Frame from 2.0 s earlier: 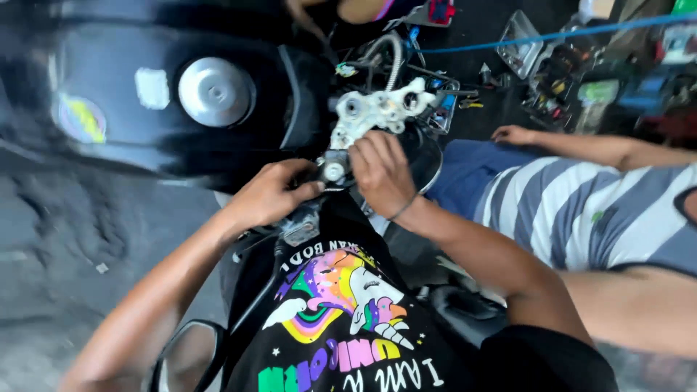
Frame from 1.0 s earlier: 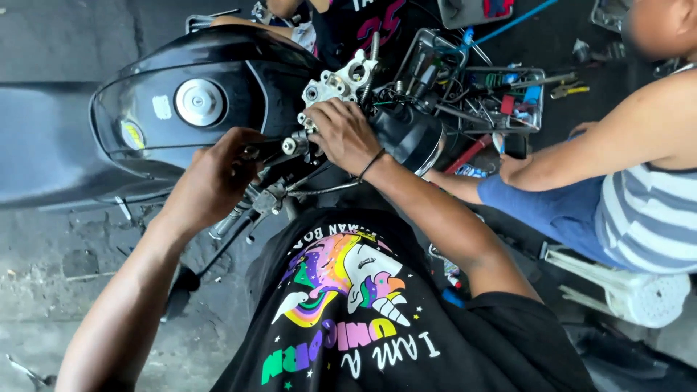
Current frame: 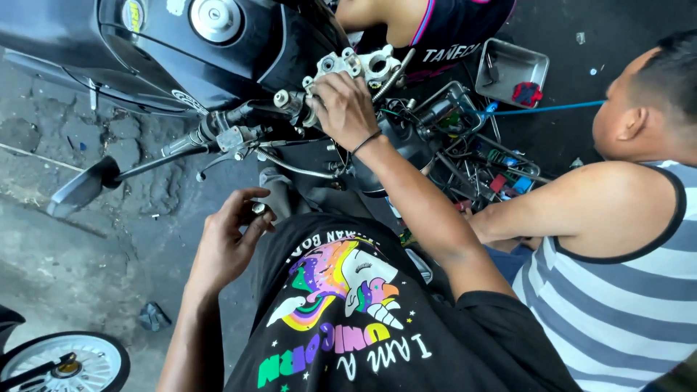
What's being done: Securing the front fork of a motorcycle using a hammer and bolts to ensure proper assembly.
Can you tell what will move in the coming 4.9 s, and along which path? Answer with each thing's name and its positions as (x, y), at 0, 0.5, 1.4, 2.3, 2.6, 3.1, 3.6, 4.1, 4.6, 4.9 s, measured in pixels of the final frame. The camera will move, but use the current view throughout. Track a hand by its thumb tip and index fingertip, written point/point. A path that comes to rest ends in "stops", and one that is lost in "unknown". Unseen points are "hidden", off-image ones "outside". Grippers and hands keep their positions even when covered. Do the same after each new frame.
long silver bolt: hidden hidden (320, 101) (351, 214) (337, 232) (319, 237) (332, 205) (349, 193) (339, 184) (337, 181)
metal cap nut: (258, 208) (269, 205) (281, 199) (337, 203) (327, 217) (313, 225) hidden hidden hidden hidden
left hand: (268, 215)/(268, 197) (276, 214)/(277, 195) (286, 207)/(287, 190) (343, 216)/(343, 195) (331, 227)/(330, 212) (316, 227)/(318, 213) (294, 159)/(300, 145) (304, 82)/(319, 86) (310, 83)/(324, 94) (311, 85)/(327, 97)
right hand: (309, 105)/(312, 79) (307, 103)/(311, 79) (327, 107)/(327, 101) (356, 209)/(352, 199) (337, 228)/(338, 213) (320, 232)/(321, 219) (335, 198)/(330, 185) (353, 191)/(349, 180) (346, 182)/(343, 172) (344, 181)/(341, 171)

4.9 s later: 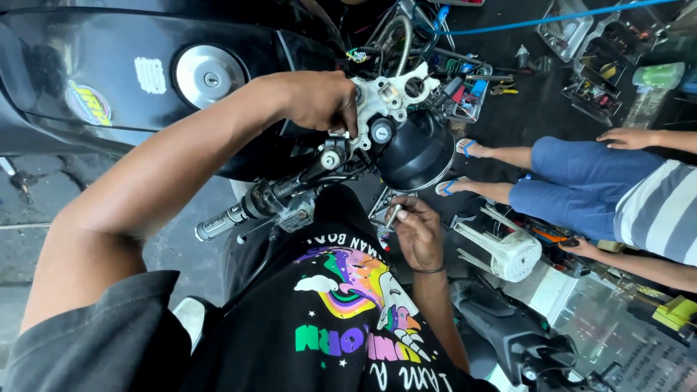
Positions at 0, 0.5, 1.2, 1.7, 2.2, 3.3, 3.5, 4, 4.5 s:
long silver bolt: (393, 215) (394, 213) (393, 218) (390, 221) (387, 216) (418, 211) (420, 225) (412, 234) (389, 192)
metal cap nut: hidden hidden hidden hidden hidden (407, 258) (400, 250) (389, 246) (344, 187)
left hand: (340, 129)/(358, 136) (340, 133)/(358, 139) (356, 140)/(361, 141) (352, 140)/(353, 139) (363, 170)/(383, 145) (406, 254)/(415, 248) (404, 249)/(409, 237) (392, 249)/(395, 240) (338, 192)/(341, 185)
right hand: (400, 213)/(392, 203) (401, 211)/(395, 201) (401, 218)/(396, 205) (397, 220)/(393, 206) (396, 217)/(392, 204) (415, 218)/(404, 212) (408, 242)/(399, 224) (386, 250)/(387, 232) (370, 203)/(365, 169)

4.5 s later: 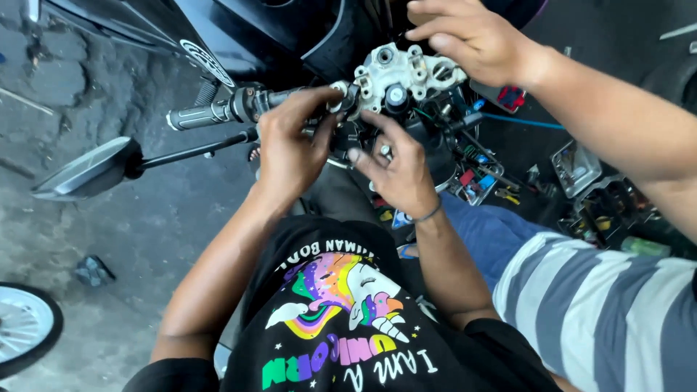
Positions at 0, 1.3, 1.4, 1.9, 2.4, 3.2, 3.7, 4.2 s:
long silver bolt: (384, 150) (413, 150) (413, 151) (419, 147) (419, 146) (426, 149) (430, 153) (446, 163)
metal cap nut: (346, 103) (388, 50) (390, 50) (393, 47) (388, 51) (387, 56) (388, 47) (391, 52)
left hand: (337, 111)/(345, 92) (373, 66)/(381, 59) (376, 63)/(386, 54) (380, 61)/(390, 52) (379, 67)/(385, 54) (373, 69)/(372, 55) (379, 61)/(365, 53) (371, 65)/(362, 53)
right hand: (361, 152)/(371, 115) (394, 165)/(381, 151) (395, 165)/(382, 151) (400, 162)/(387, 148) (402, 160)/(389, 146) (407, 162)/(394, 149) (410, 164)/(398, 148) (426, 170)/(414, 157)

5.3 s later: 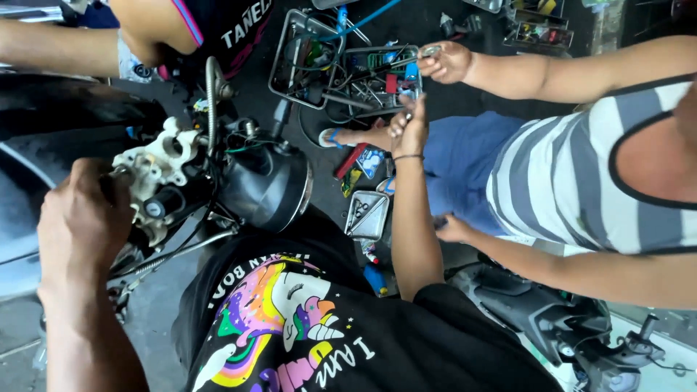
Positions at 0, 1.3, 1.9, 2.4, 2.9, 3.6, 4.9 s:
long silver bolt: (408, 117) (257, 105) hidden hidden hidden hidden hidden
flat metal washer: (431, 51) (204, 115) (128, 139) (120, 146) (123, 160) hidden hidden
left hand: (118, 177)/(103, 182) (129, 179)/(118, 177) (121, 174)/(118, 181) (117, 163)/(108, 185) (112, 185)/(102, 180) (114, 181)/(120, 187) (114, 195)/(120, 176)
right hand: (416, 95)/(396, 98) (208, 103)/(213, 99) (116, 134)/(131, 131) (123, 142)/(134, 141) (116, 160)/(131, 156) (102, 135)/(127, 129) (328, 126)/(331, 129)

